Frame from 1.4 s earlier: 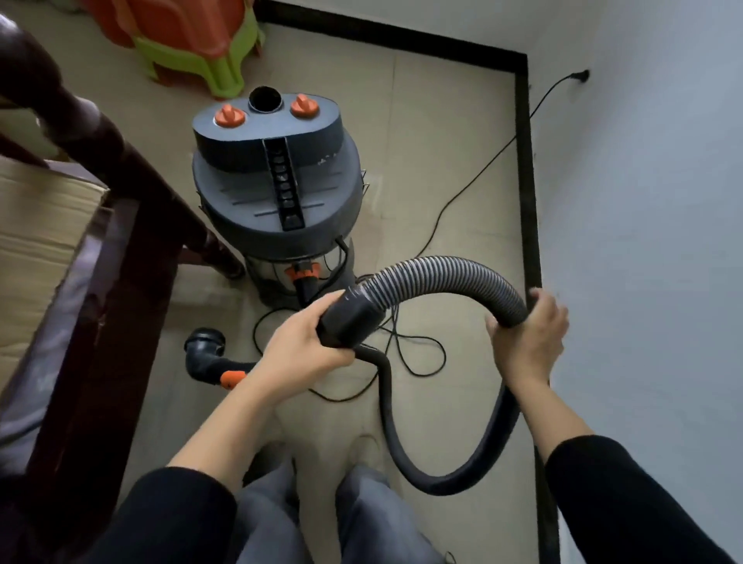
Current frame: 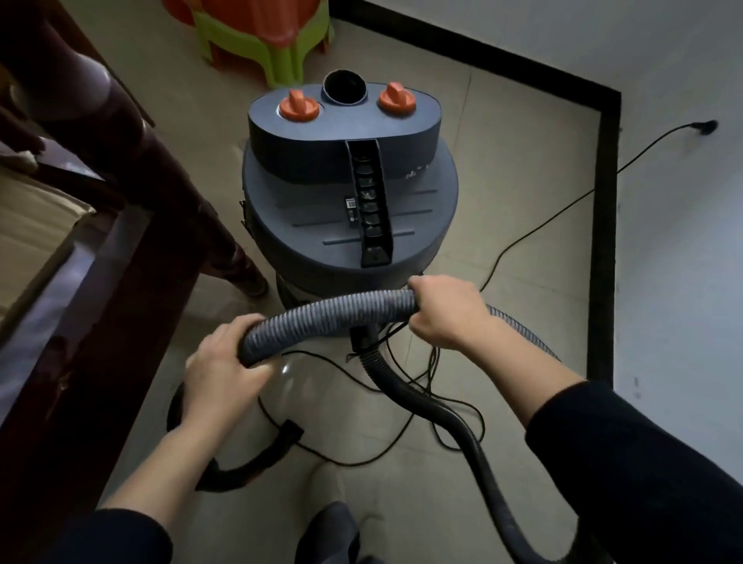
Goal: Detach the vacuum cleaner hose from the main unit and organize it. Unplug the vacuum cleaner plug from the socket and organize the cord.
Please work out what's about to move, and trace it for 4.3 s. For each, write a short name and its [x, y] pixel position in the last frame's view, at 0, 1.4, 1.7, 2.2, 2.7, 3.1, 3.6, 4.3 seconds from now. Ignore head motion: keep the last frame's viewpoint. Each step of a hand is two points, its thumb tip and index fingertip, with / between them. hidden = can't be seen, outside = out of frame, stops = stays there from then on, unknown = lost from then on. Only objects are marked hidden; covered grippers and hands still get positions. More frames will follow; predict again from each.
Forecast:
black ribbed vacuum hose: [401, 305] [387, 33] [337, 2] [319, 68] [320, 90] [291, 79] [478, 225] [478, 225]
black power cord with plug: [432, 390] [432, 390] [432, 390] [432, 390] [432, 390] [432, 390] [432, 390] [650, 149]
left hand: [271, 361]/[265, 323] [286, 151]/[263, 71] [287, 130]/[254, 28] [348, 179]/[309, 91] [364, 115]/[322, 30] [377, 126]/[305, 76] [568, 120]/[550, 91] [642, 162]/[627, 155]
right hand: [413, 305]/[414, 297] [481, 13]/outside outside outside outside [369, 2]/outside [591, 93]/[581, 87] [705, 136]/[703, 110]

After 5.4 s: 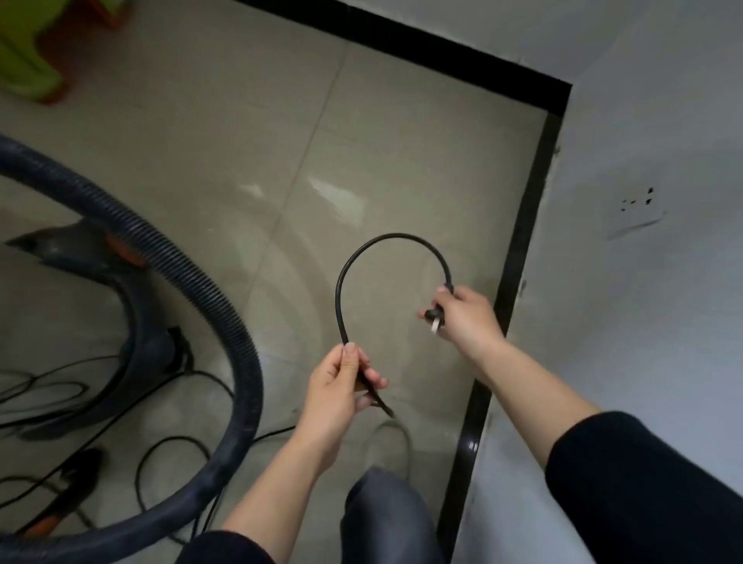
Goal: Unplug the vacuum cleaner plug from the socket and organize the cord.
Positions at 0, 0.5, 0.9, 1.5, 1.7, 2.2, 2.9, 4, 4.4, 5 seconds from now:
black power cord with plug: [346, 270] [312, 491] [229, 537] [234, 501] [236, 505] [223, 536] outside hidden hidden hidden
left hand: [351, 344]/[365, 365] outside outside outside/[106, 521] outside/[171, 536] outside unknown
right hand: [438, 287]/[432, 301] outside outside [219, 516]/[219, 514] [206, 521]/[186, 494] outside unknown

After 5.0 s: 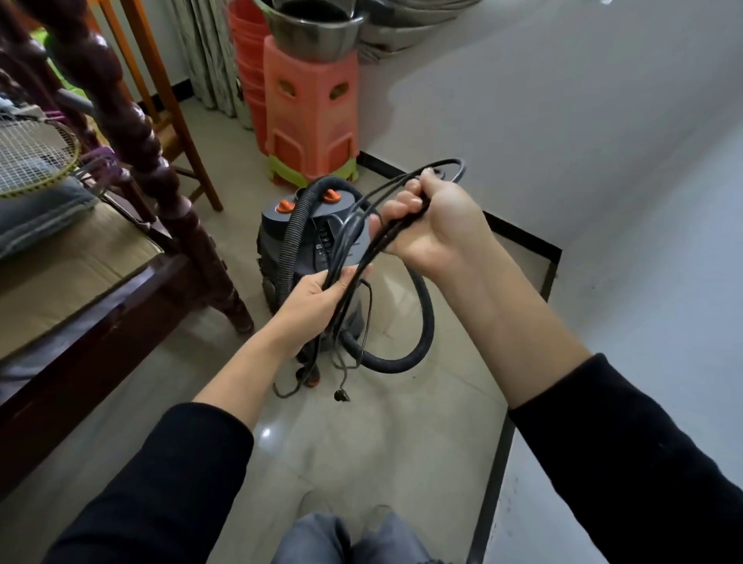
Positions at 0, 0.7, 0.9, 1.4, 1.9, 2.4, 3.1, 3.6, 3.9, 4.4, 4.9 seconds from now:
grey canister vacuum cleaner: [316, 250] [316, 250] [316, 250] [316, 250] [316, 250] [316, 250] [316, 250] [319, 245] [315, 230] [297, 202] [280, 180]
black ribbed vacuum hose: [325, 184] [325, 184] [325, 184] [325, 184] [325, 184] [325, 184] [325, 184] [322, 181] [313, 166] [290, 140] [271, 120]
black power cord with plug: [360, 256] [325, 289] [327, 284] [385, 213] [387, 259] [340, 287] [354, 297] [361, 286] [358, 263] [345, 226] [331, 205]
left hand: [357, 267]/[375, 266] [341, 277]/[324, 299] [336, 266]/[318, 286] [371, 213]/[367, 254] [390, 268]/[385, 270] [327, 299]/[330, 290] [337, 309]/[311, 267] [342, 309]/[314, 268] [344, 283]/[312, 244] [319, 217]/[301, 219] [306, 211]/[287, 197]
right hand: [425, 171]/[417, 187] [388, 291]/[384, 221] [361, 308]/[341, 282] [448, 178]/[469, 178] [389, 264]/[393, 265] [365, 294]/[368, 288] [345, 262]/[346, 237] [318, 241]/[322, 221] [316, 224]/[316, 205] [301, 192]/[296, 177] [285, 170]/[279, 155]

